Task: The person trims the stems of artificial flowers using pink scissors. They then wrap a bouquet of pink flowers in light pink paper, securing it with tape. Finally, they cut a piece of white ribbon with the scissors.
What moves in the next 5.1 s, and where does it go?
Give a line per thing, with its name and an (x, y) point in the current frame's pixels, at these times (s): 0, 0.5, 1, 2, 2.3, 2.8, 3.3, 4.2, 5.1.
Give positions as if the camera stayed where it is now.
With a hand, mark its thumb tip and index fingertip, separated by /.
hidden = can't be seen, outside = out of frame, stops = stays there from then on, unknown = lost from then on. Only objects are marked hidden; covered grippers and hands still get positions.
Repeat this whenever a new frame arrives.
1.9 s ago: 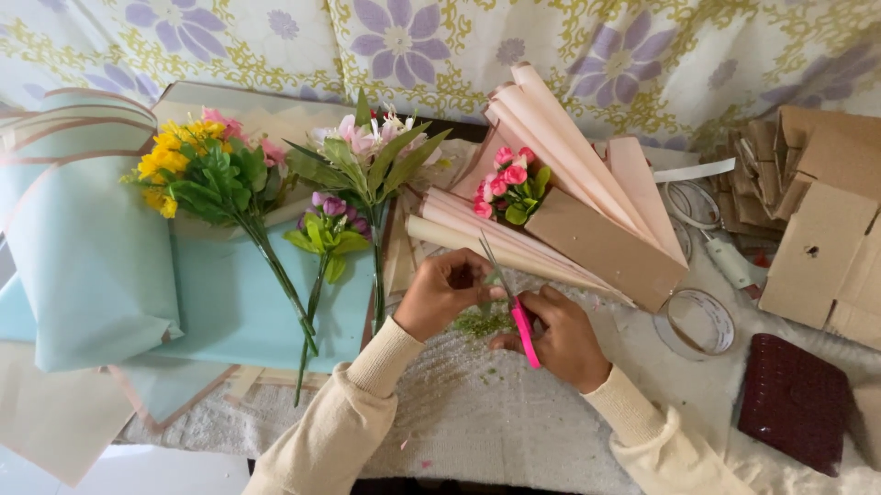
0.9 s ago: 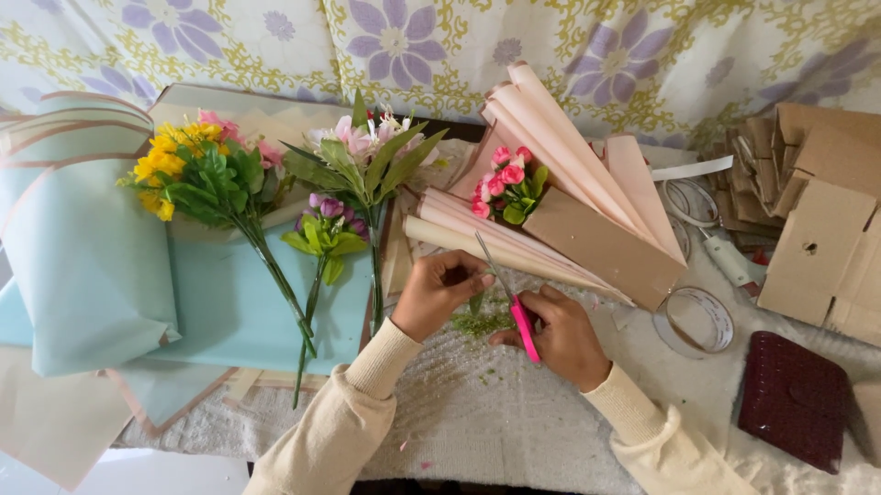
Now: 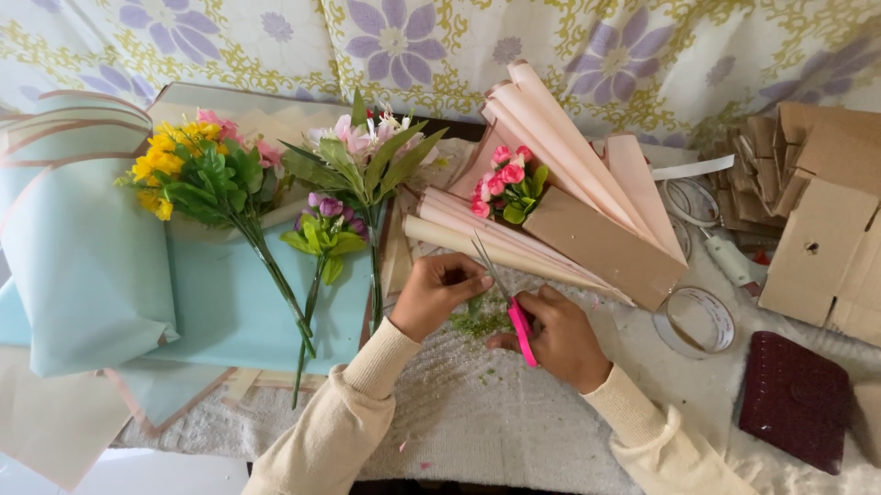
pink-handled scissors: (513, 304) (512, 305) (511, 306) (509, 308) (510, 307) (511, 304) (513, 303) (512, 303) (549, 297)
small green leaf piece: (478, 296) (475, 288) (479, 295) (479, 294) (478, 293) (478, 290) (475, 287) (487, 284) (498, 289)
left hand: (489, 281)/(488, 279) (487, 276)/(481, 266) (492, 285)/(486, 277) (492, 281)/(484, 269) (492, 280)/(484, 268) (490, 274)/(484, 265) (484, 277)/(478, 261) (495, 279)/(486, 267) (502, 292)/(499, 274)
right hand: (488, 348)/(520, 324) (487, 347)/(521, 326) (486, 349)/(519, 325) (485, 359)/(508, 326) (486, 351)/(511, 325) (489, 347)/(516, 324) (487, 345)/(517, 325) (486, 348)/(514, 323) (510, 317)/(525, 292)

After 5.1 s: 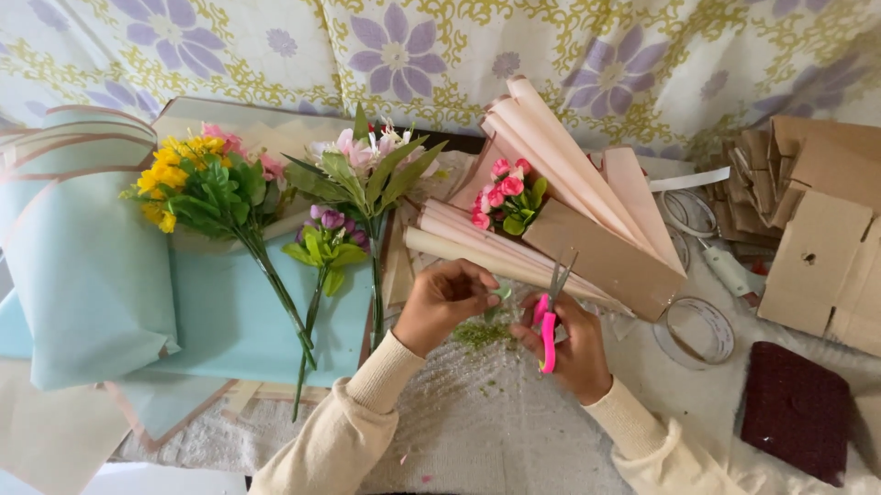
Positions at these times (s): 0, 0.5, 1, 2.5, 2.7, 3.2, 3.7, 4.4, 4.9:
pink-handled scissors: (549, 308) (561, 310) (550, 331) (546, 304) (552, 301) (564, 298) (560, 302) (514, 317) (514, 314)
small green leaf piece: (498, 300) (510, 306) (518, 313) (516, 312) (519, 310) (523, 312) (519, 316) (487, 294) (486, 291)
left hand: (503, 303)/(499, 285) (506, 315)/(507, 296) (513, 328)/(512, 302) (509, 323)/(508, 283) (512, 320)/(508, 283) (515, 318)/(512, 291) (518, 322)/(511, 290) (488, 295)/(473, 274) (482, 294)/(472, 276)
right hand: (510, 328)/(525, 303) (517, 318)/(539, 296) (514, 324)/(529, 312) (516, 322)/(532, 303) (522, 318)/(538, 299) (519, 322)/(541, 295) (517, 324)/(539, 301) (490, 359)/(511, 329) (488, 354)/(511, 335)

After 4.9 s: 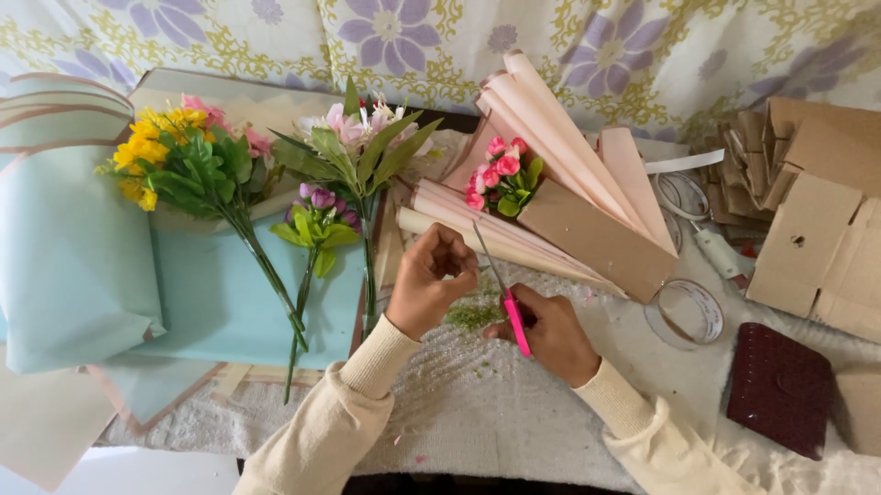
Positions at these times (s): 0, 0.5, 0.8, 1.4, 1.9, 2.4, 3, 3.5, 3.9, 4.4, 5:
left hand: (477, 276)/(467, 257) (475, 277)/(465, 257) (477, 278)/(466, 257) (476, 272)/(463, 255) (472, 273)/(461, 257) (469, 265)/(455, 251) (477, 269)/(460, 259) (475, 275)/(462, 249) (470, 265)/(450, 245) (477, 275)/(459, 252) (469, 271)/(458, 250)

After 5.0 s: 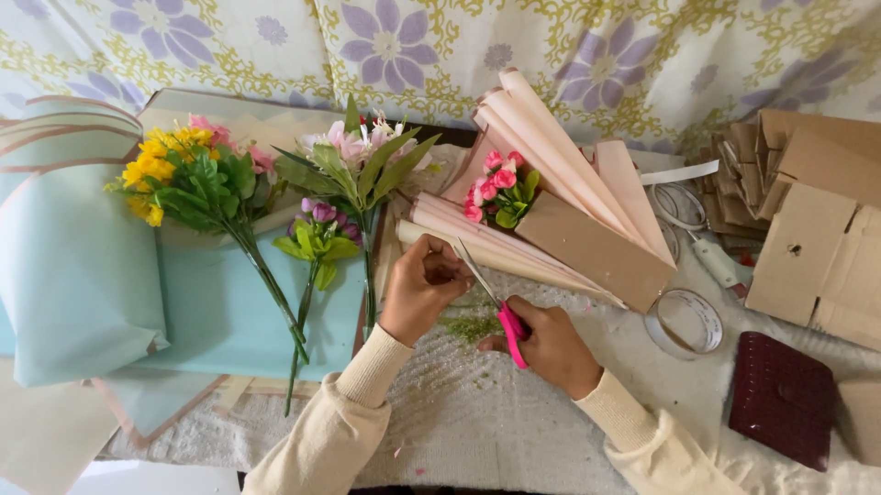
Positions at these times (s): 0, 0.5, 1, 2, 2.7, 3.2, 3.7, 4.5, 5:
pink-handled scissors: (500, 308) (501, 310) (502, 307) (510, 327) (489, 344) stops
pink flower bouquet with pleated wrapping: (541, 210) (541, 210) (541, 210) (541, 210) (541, 210) (536, 222) (538, 177) (545, 203) (516, 182)
left hand: (467, 283)/(456, 262) (471, 282)/(456, 260) (472, 286)/(458, 265) (456, 246)/(445, 228) (459, 259)/(471, 229) (445, 249)/(420, 251) (423, 234)/(400, 237) (408, 224)/(418, 204) (373, 227)/(388, 225)
right hand: (479, 348)/(510, 332) (479, 353)/(511, 332) (479, 351)/(512, 330) (542, 349)/(541, 329) (513, 346)/(502, 336) (574, 266)/(594, 233) (598, 265)/(645, 162) (613, 145)/(565, 129) (611, 228)/(628, 132)

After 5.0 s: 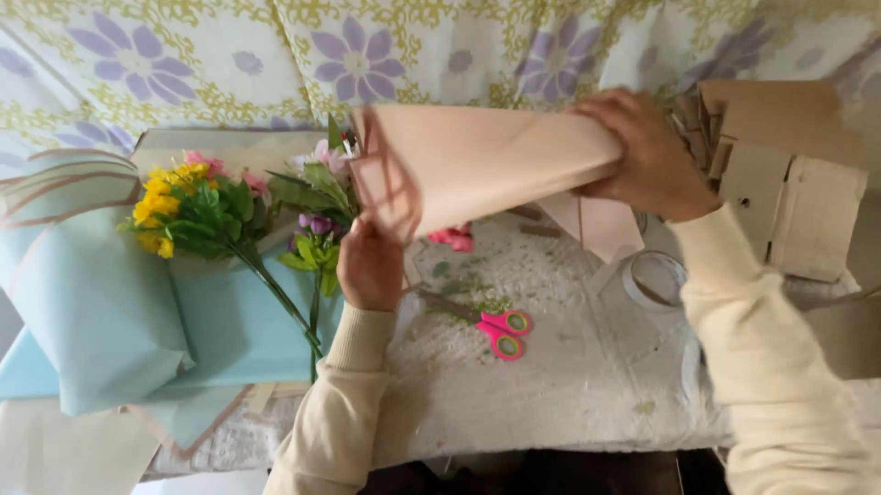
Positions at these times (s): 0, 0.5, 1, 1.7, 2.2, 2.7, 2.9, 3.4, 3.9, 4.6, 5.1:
pink flower bouquet with pleated wrapping: (482, 168) (501, 132) (473, 150) (463, 139) (395, 115) (418, 120) (466, 141) (462, 138) (444, 121) (495, 142) (510, 135)
folded light pink paper sheet: (599, 224) (599, 224) (599, 224) (599, 224) (599, 224) (599, 224) (599, 224) (574, 186) (520, 187) (451, 204) (474, 198)
left hand: (361, 227)/(375, 223) (503, 211)/(460, 152) (493, 232)/(461, 187) (488, 221)/(455, 181) (432, 193)/(424, 187) (450, 197)/(431, 176) (480, 225)/(449, 184) (481, 227)/(448, 180) (468, 209)/(412, 170) (471, 231)/(420, 175) (474, 236)/(429, 176)
right hand: (570, 196)/(569, 111) (490, 219)/(494, 175) (484, 230)/(489, 187) (478, 224)/(490, 176) (508, 209)/(499, 190) (506, 209)/(490, 195) (501, 213)/(496, 199) (576, 190)/(608, 173) (512, 225)/(531, 212) (446, 264)/(444, 217) (454, 252)/(505, 190)

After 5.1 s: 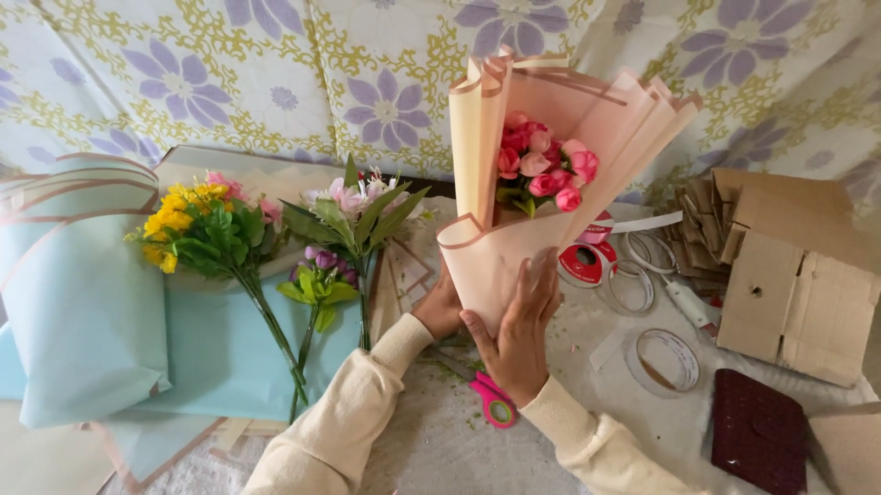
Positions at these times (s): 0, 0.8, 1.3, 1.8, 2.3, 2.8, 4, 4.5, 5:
pink flower bouquet with pleated wrapping: (534, 203) (536, 201) (547, 208) (503, 188) (508, 196) (513, 209) (493, 195) (496, 200) (472, 182)
folded light pink paper sheet: (498, 272) (521, 256) (533, 256) (494, 252) (499, 257) (508, 261) (497, 253) (500, 257) (483, 242)
left hand: (485, 298)/(447, 232) (487, 300)/(462, 232) (500, 303)/(473, 248) (467, 273)/(451, 223) (459, 281)/(441, 225) (490, 302)/(455, 222) (486, 294)/(449, 234) (487, 295)/(439, 228) (475, 274)/(440, 232)
right hand: (464, 314)/(525, 260) (469, 292)/(540, 237) (457, 292)/(529, 237) (479, 304)/(507, 250) (498, 286)/(530, 241) (506, 290)/(517, 258) (542, 280)/(541, 278) (523, 279)/(516, 274) (511, 279)/(534, 256)

